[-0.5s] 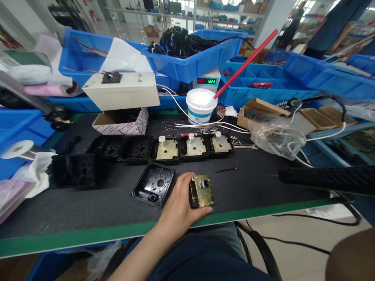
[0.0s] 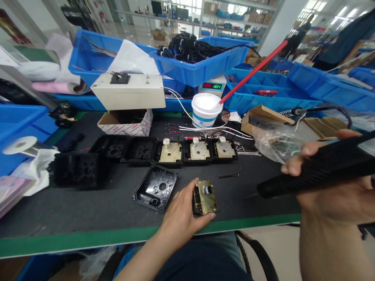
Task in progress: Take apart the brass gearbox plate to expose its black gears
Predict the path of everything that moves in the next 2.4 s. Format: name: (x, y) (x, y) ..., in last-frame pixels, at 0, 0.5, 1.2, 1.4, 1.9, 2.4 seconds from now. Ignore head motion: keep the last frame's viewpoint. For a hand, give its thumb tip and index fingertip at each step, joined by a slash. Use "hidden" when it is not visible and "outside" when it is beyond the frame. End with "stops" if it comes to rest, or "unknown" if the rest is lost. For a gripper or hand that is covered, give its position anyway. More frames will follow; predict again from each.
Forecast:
black electric screwdriver: (325, 167) (304, 156) (295, 152) (298, 152) (316, 160) (303, 155)
brass gearbox with motor: (204, 197) (204, 200) (205, 202) (204, 201) (200, 201) (201, 204)
right hand: outside/(332, 126) outside/(344, 123) outside/(315, 122) outside/(316, 125) (374, 150)/(324, 140) (361, 145)/(311, 136)

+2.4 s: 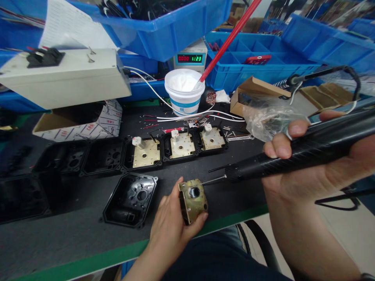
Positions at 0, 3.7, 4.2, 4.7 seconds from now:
black electric screwdriver: (311, 148) hidden (317, 181) (299, 184)
left hand: (199, 211)/(180, 179) (204, 212)/(182, 178) (186, 217)/(177, 192) (200, 222)/(175, 182)

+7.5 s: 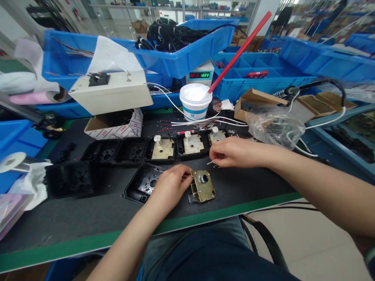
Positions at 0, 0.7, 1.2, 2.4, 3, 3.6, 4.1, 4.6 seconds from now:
brass gearbox with motor: (203, 186) (199, 186) (203, 185) (205, 184) (200, 183) (202, 171) (198, 166) (200, 165)
small silver screw: hidden (199, 192) (212, 168) (214, 171) (214, 171) hidden hidden hidden
left hand: (190, 176)/(192, 176) (191, 193)/(194, 190) (197, 196)/(198, 194) (213, 207)/(200, 163) (205, 197)/(188, 166) (209, 181)/(194, 156) (208, 177)/(187, 155) (210, 178)/(189, 154)
right hand: (216, 163)/(216, 164) (203, 195)/(202, 194) (217, 168)/(217, 170) (216, 197)/(216, 199) (225, 166)/(222, 164) (214, 179)/(212, 177) (208, 175)/(208, 171) (208, 175)/(208, 171)

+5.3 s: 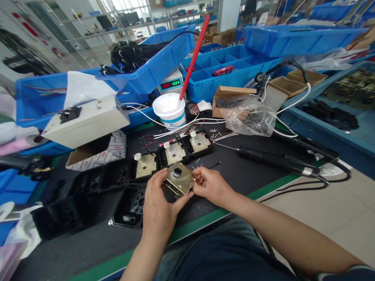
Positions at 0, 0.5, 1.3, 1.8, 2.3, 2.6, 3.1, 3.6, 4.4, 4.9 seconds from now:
thin black screwdriver bit: (214, 165) (214, 165) (210, 168) (207, 171) (199, 179) (198, 176) (197, 174) (195, 170) stops
left hand: (189, 190)/(169, 172) (186, 191)/(169, 170) (180, 189)/(163, 175) (184, 188)/(166, 173) (182, 185)/(163, 173) (183, 186)/(163, 172) (184, 183)/(172, 173) (183, 182)/(162, 167) (188, 181)/(169, 167) (187, 179)/(172, 169)
right hand: (194, 186)/(192, 181) (192, 186)/(191, 182) (207, 166)/(205, 165) (213, 173)/(213, 173) (208, 182)/(205, 182) (206, 178)/(202, 178) (201, 174)/(199, 175) (202, 171)/(200, 172) (204, 170)/(201, 171) (203, 168)/(199, 170)

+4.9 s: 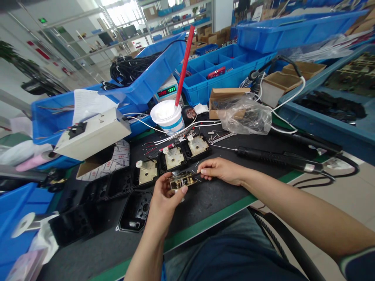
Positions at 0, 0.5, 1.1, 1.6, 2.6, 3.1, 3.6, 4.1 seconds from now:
brass gearbox with motor: (182, 182) (176, 181) (172, 180) (162, 202) (187, 212) (191, 209) (188, 203) (190, 208)
thin black screwdriver bit: (196, 174) (196, 179) (203, 170) (207, 171) (214, 171) stops
left hand: (184, 184)/(172, 174) (186, 184)/(164, 172) (182, 186)/(158, 174) (148, 220)/(161, 188) (187, 228)/(186, 189) (198, 226)/(186, 191) (194, 229)/(180, 183) (195, 231)/(189, 190)
right hand: (200, 171)/(198, 174) (202, 183)/(200, 185) (210, 171)/(209, 173) (200, 182)/(197, 182) (199, 233)/(183, 189) (202, 231)/(184, 189) (193, 222)/(187, 179) (195, 230)/(186, 182)

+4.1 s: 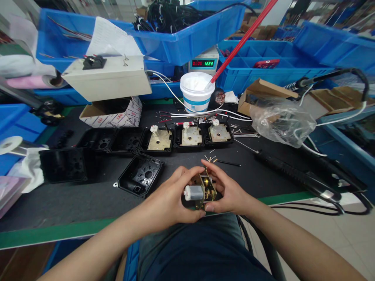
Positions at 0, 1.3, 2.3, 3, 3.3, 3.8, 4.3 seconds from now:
left hand: (200, 213)/(205, 171) (207, 219)/(204, 177) (208, 218)/(206, 176) (204, 206)/(196, 179) (202, 206)/(200, 178) (206, 203)/(197, 174) (207, 212)/(204, 156)
right hand: (207, 212)/(201, 163) (205, 226)/(201, 174) (205, 222)/(202, 174) (197, 219)/(201, 181) (198, 222)/(201, 182) (199, 213)/(204, 184) (215, 207)/(204, 162)

